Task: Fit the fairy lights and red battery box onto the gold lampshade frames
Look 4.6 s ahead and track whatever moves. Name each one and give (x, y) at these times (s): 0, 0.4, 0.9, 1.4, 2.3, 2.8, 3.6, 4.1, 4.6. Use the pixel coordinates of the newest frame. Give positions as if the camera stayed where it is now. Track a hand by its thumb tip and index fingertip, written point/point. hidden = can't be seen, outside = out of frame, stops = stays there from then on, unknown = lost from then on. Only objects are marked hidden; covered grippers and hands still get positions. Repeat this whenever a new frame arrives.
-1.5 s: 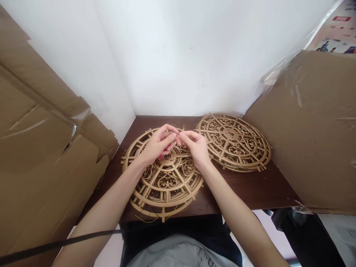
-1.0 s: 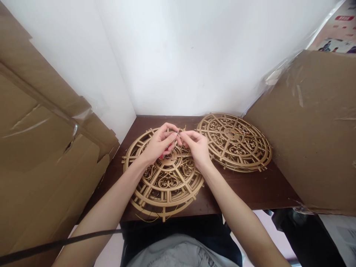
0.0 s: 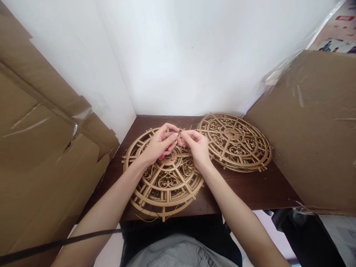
left hand: (178, 135)/(179, 132) (178, 135)/(179, 133) (179, 136)/(179, 133) (179, 135)/(179, 132) (179, 135)/(180, 134) (179, 135)/(180, 134) (176, 133)/(177, 132) (173, 130)/(173, 130) (170, 129)/(170, 128)
right hand: (182, 133)/(181, 136) (181, 134)/(180, 137) (181, 134)/(180, 137) (181, 134)/(180, 138) (181, 135)/(181, 139) (181, 135)/(180, 138) (188, 129)/(185, 129) (188, 130)/(186, 129) (182, 135)/(180, 134)

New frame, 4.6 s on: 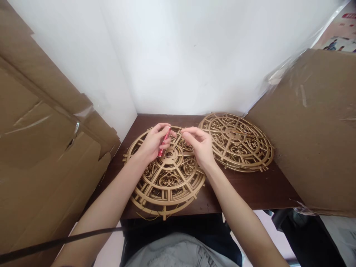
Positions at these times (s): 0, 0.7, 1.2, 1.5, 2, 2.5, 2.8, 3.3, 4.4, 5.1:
left hand: (171, 128)/(171, 127) (166, 127)/(168, 131) (166, 128)/(169, 131) (167, 128)/(170, 131) (168, 129)/(168, 131) (170, 129)/(171, 134) (170, 130)/(171, 134) (169, 129)/(168, 130) stops
right hand: (183, 134)/(181, 133) (161, 158)/(163, 160) (162, 157)/(166, 160) (164, 157)/(167, 159) (164, 158)/(167, 160) (164, 159)/(157, 157) (164, 159)/(158, 158) (167, 159)/(162, 158) stops

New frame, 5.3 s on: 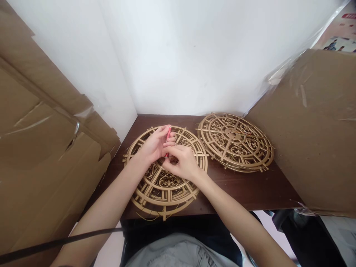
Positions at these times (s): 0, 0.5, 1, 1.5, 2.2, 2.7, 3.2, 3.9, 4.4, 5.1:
left hand: (170, 128)/(170, 129) (170, 128)/(170, 128) (170, 128)/(170, 128) (170, 129)/(168, 129) (170, 130)/(168, 131) (171, 129)/(168, 131) (171, 130)/(168, 131) (170, 129)/(168, 131) (170, 129)/(168, 131) (164, 128)/(162, 128)

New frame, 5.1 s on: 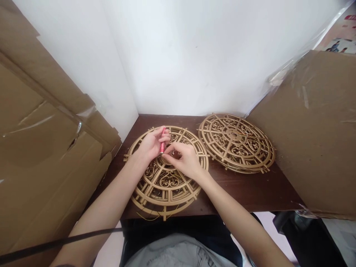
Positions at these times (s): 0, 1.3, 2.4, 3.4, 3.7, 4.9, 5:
red battery box: (163, 142) (165, 142) (164, 143) (170, 151) (160, 154) stops
thin gold wire strand: hidden hidden (177, 134) (190, 144) (187, 131) (175, 135) (176, 135)
left hand: (165, 128)/(164, 128) (168, 127)/(166, 130) (171, 127)/(171, 123) (187, 150)/(186, 158) (179, 136)/(183, 143) (175, 130)/(175, 139) (174, 129)/(173, 139)
right hand: (164, 155)/(166, 157) (166, 155)/(171, 159) (185, 131)/(181, 139) (210, 118)/(205, 135) (206, 122)/(201, 124) (181, 140)/(174, 139) (181, 139)/(176, 138)

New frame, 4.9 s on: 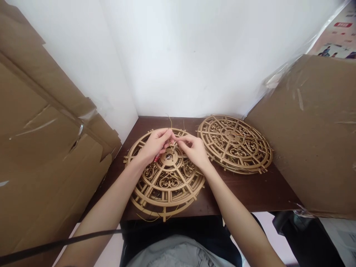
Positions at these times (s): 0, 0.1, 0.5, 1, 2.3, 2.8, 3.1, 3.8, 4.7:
red battery box: (159, 154) (159, 154) (159, 153) (159, 150) (162, 154) (173, 146) (172, 147) stops
thin gold wire strand: (175, 136) (175, 136) (177, 134) (180, 132) (187, 136) stops
left hand: (174, 131)/(175, 140) (173, 130)/(173, 140) (173, 130)/(175, 137) (171, 130)/(173, 133) (181, 139)/(184, 136) (183, 144)/(184, 147) (182, 146)/(180, 150) (181, 146)/(180, 149) (179, 155)/(179, 149)
right hand: (180, 142)/(174, 140) (181, 140)/(175, 139) (183, 137)/(179, 135) (193, 130)/(192, 128) (192, 130)/(204, 122) (192, 131)/(204, 121) (190, 132)/(193, 128) (183, 136)/(181, 134) (186, 133)/(185, 131)

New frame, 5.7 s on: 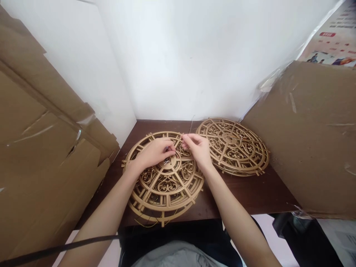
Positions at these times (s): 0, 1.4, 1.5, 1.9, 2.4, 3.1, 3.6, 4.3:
red battery box: (167, 150) (167, 147) (166, 147) (158, 147) (161, 144) (164, 145) (158, 150) (158, 150)
thin gold wire strand: (183, 138) (181, 139) (180, 139) (177, 136) (178, 141) (186, 137) (185, 136) (176, 136)
left hand: (175, 151)/(173, 154) (176, 150)/(176, 150) (176, 148)/(177, 147) (172, 137)/(170, 136) (177, 140)/(178, 138) (180, 145)/(181, 145) (175, 139)/(176, 139) (172, 137)/(173, 135)
right hand: (184, 135)/(181, 138) (178, 142)/(177, 141) (180, 141)/(179, 139) (187, 135)/(186, 133) (177, 141)/(176, 144) (190, 133)/(190, 131) (191, 132)/(192, 129) (179, 140)/(180, 135)

